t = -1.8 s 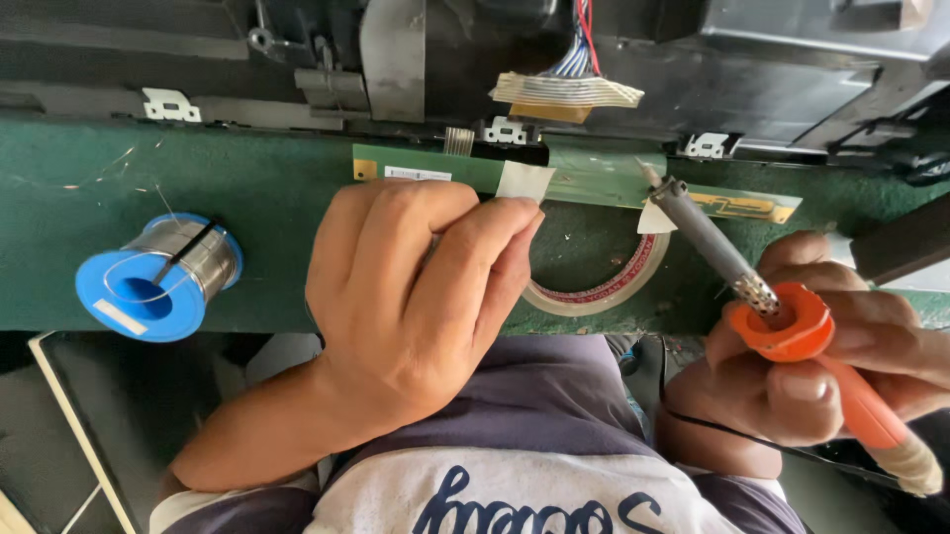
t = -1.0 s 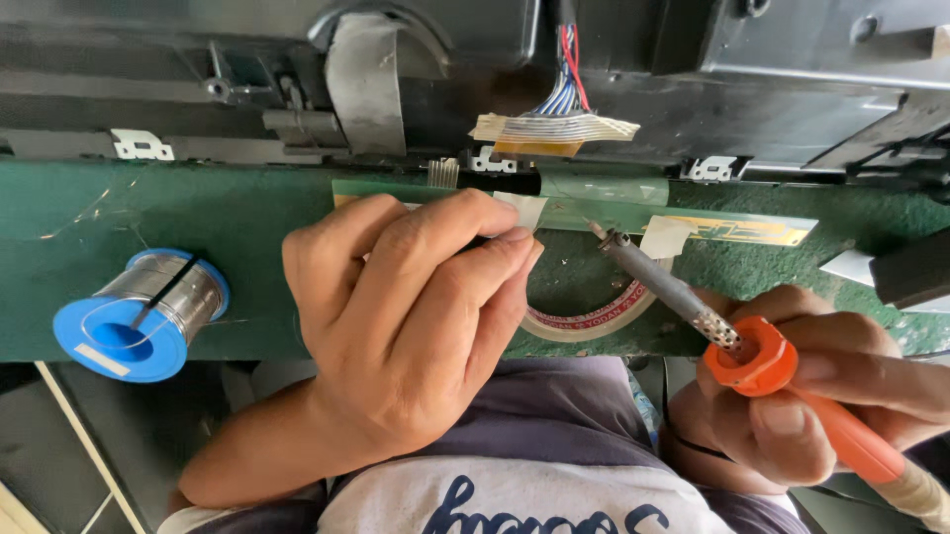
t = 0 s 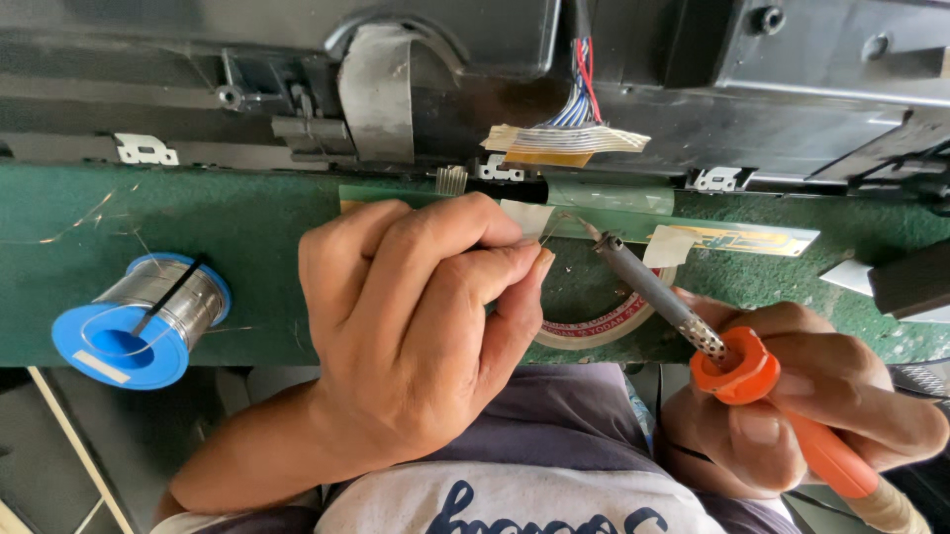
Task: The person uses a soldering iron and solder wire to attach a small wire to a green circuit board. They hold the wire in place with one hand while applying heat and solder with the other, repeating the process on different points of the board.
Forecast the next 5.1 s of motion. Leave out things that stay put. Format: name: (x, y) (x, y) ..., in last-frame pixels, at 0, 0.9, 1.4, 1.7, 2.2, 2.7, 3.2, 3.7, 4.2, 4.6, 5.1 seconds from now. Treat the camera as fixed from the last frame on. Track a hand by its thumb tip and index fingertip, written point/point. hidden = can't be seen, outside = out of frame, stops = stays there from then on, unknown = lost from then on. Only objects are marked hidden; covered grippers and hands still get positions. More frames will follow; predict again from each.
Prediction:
left hand: (530, 248)/(509, 269) (528, 245)/(513, 261) (528, 247)/(513, 259) (529, 249)/(510, 260) (530, 244)/(511, 262) (529, 245)/(515, 259) (529, 244)/(513, 260) (527, 243)/(513, 257) (526, 243)/(511, 255) (517, 234)/(508, 248) (519, 237)/(511, 247)
right hand: (762, 389)/(821, 393) (769, 392)/(811, 380) stops

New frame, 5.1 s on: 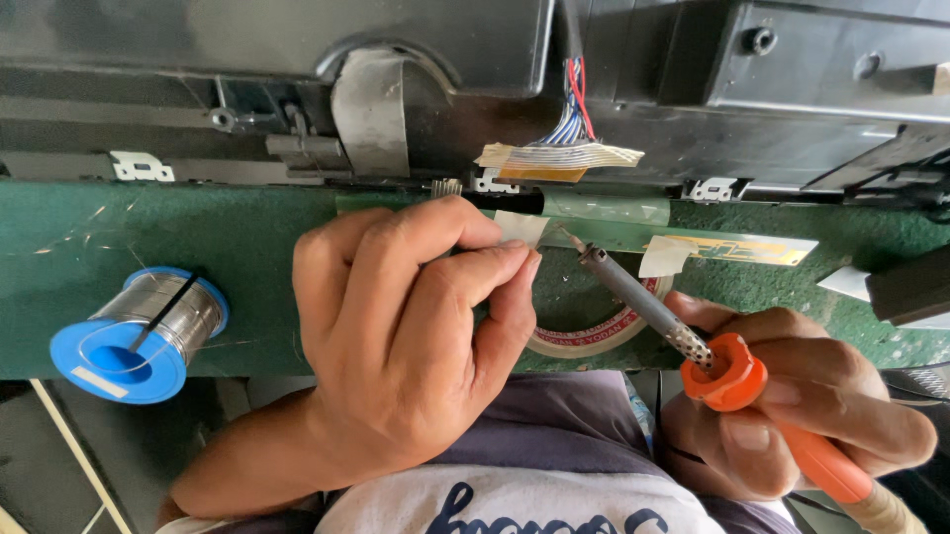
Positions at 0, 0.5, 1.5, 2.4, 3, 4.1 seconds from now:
left hand: (514, 251)/(506, 261) (514, 251)/(506, 261) (522, 258)/(513, 265) (533, 273)/(520, 268) (538, 274)/(527, 258) (528, 273)/(524, 259)

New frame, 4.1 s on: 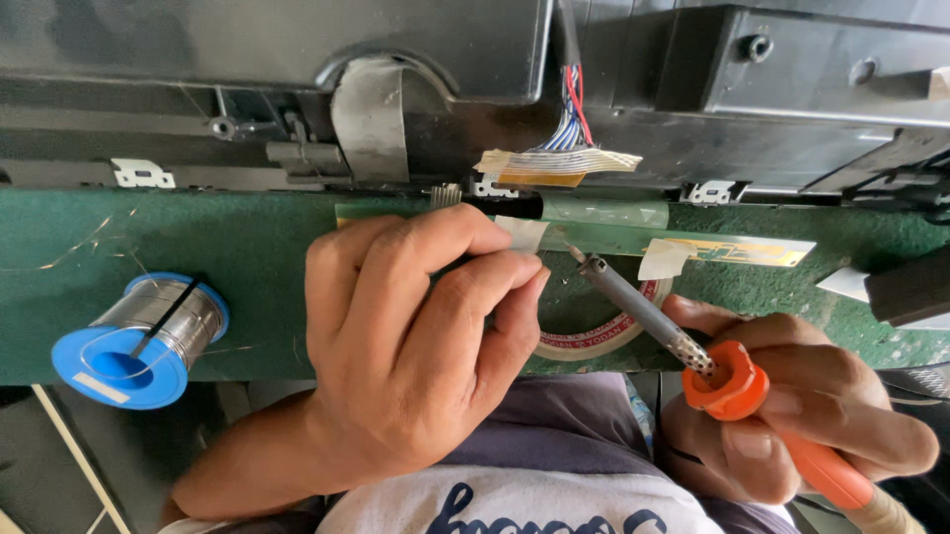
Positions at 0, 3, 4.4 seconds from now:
orange-handled soldering iron: (721, 378) (841, 466) (867, 464)
blue spool of solder wire: (140, 341) hidden (414, 486)
left hand: (526, 277)/(521, 263) outside (526, 502)/(503, 495)
right hand: (748, 410)/(805, 408) (863, 526)/(878, 481) (772, 463)/outside

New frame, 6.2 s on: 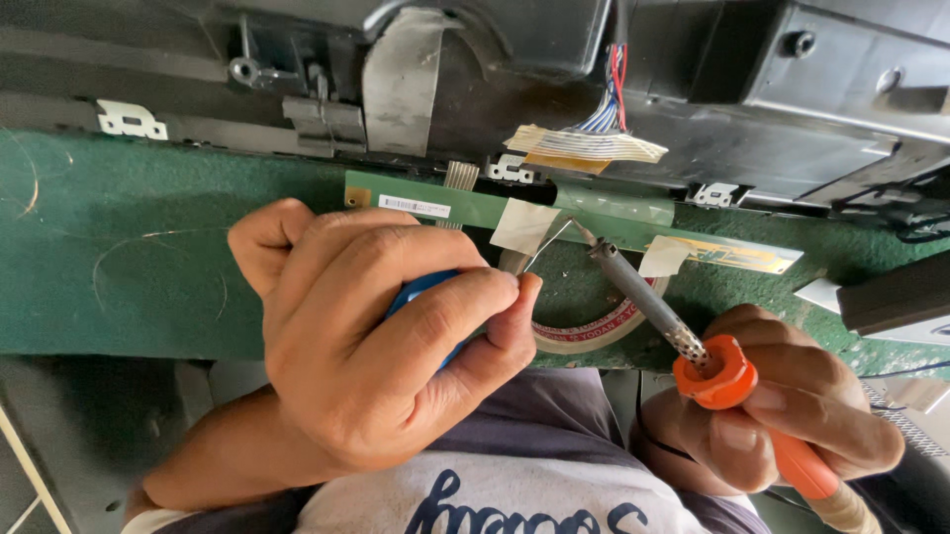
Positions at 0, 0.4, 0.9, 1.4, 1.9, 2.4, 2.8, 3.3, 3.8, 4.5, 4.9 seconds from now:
orange-handled soldering iron: (714, 369) (712, 369) (711, 368) (711, 369) (733, 392) (764, 521) (765, 437) (738, 378) (720, 369) stops
blue spool of solder wire: (433, 314) (432, 313) (427, 319) (427, 320) (423, 329) (418, 379) (428, 374) (435, 328) (430, 315) stops
left hand: (521, 267)/(506, 286) (524, 267)/(504, 285) (520, 275)/(506, 289) (521, 277)/(504, 294) (521, 284)/(503, 304) (511, 315)/(484, 350) (514, 317)/(490, 352) (515, 276)/(503, 309) (519, 277)/(503, 289) stops
right hand: (757, 409)/(782, 408) (743, 404)/(779, 410) (742, 403)/(781, 409) (739, 395)/(779, 408) (781, 414)/(803, 425) outside (811, 485)/(831, 472) (781, 414)/(805, 413) (759, 408)/(792, 406) stops

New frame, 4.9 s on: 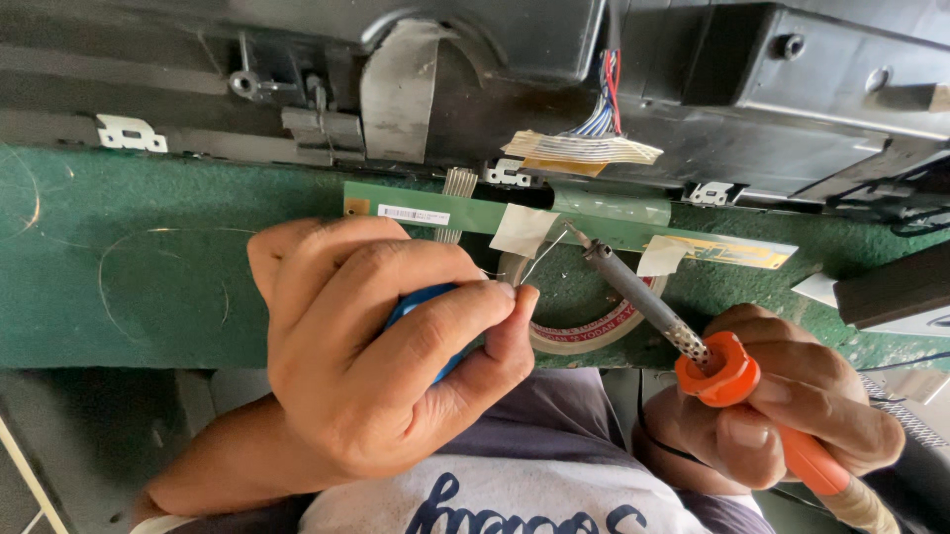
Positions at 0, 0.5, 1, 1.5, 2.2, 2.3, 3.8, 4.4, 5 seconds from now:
orange-handled soldering iron: (714, 366) (715, 367) (718, 371) (714, 368) (713, 368) (713, 368) outside (859, 476) (794, 382)
blue spool of solder wire: (430, 325) (428, 325) (425, 325) (425, 324) (425, 325) (425, 325) (404, 398) (412, 391) (402, 398)
left hand: (520, 289)/(503, 298) (517, 287)/(500, 297) (519, 287)/(503, 297) (521, 288)/(502, 296) (520, 288)/(503, 297) (522, 288)/(503, 295) (503, 336)/(460, 369) (515, 333)/(477, 361) (513, 325)/(472, 357)
right hand: (756, 408)/(783, 403) (759, 411)/(780, 402) (751, 401)/(786, 409) (751, 406)/(783, 404) (757, 410)/(785, 401) (751, 406)/(785, 404) outside outside/(892, 524) (853, 411)/(855, 408)

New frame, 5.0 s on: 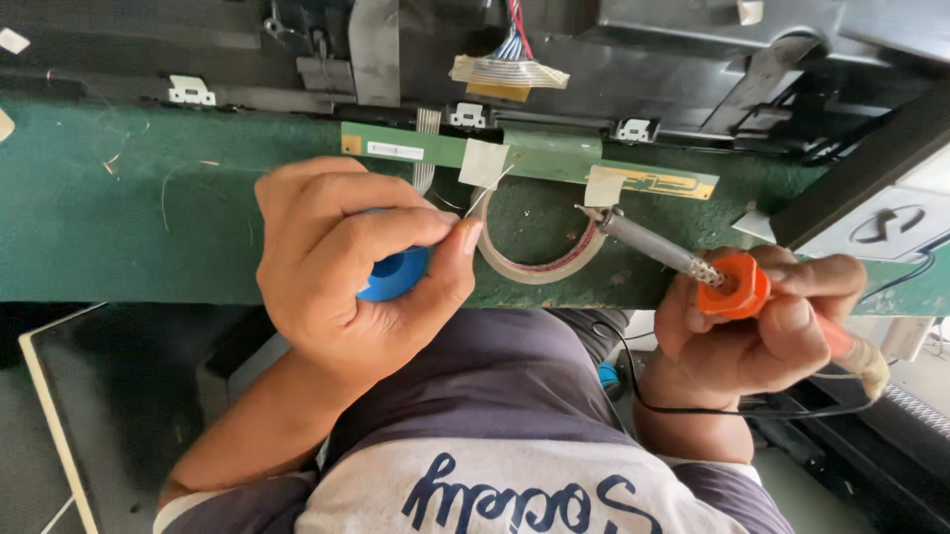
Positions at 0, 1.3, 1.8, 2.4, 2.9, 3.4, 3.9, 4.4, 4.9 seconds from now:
orange-handled soldering iron: (730, 283) (724, 379) (711, 390) (681, 391) (655, 417) (637, 418) (738, 408) (681, 377) (695, 290)
blue spool of solder wire: (390, 267) (460, 410) (449, 429) (437, 449) (434, 466) (417, 471) (425, 503) (477, 425) (397, 303)
left hand: (474, 212)/(442, 228) (472, 356)/(599, 369) (467, 352)/(482, 316) (456, 397)/(479, 367) (456, 421)/(502, 385) (444, 432)/(488, 377) (498, 484)/(483, 420) (542, 426)/(525, 400) (472, 248)/(432, 262)
right hand: (779, 297)/(782, 295) (780, 385)/(759, 403) (764, 403)/(750, 417) (707, 435)/(719, 407) (648, 445)/(687, 452) (634, 451)/(649, 463) (732, 474)/(767, 460) (594, 417)/(670, 453) (730, 308)/(756, 300)

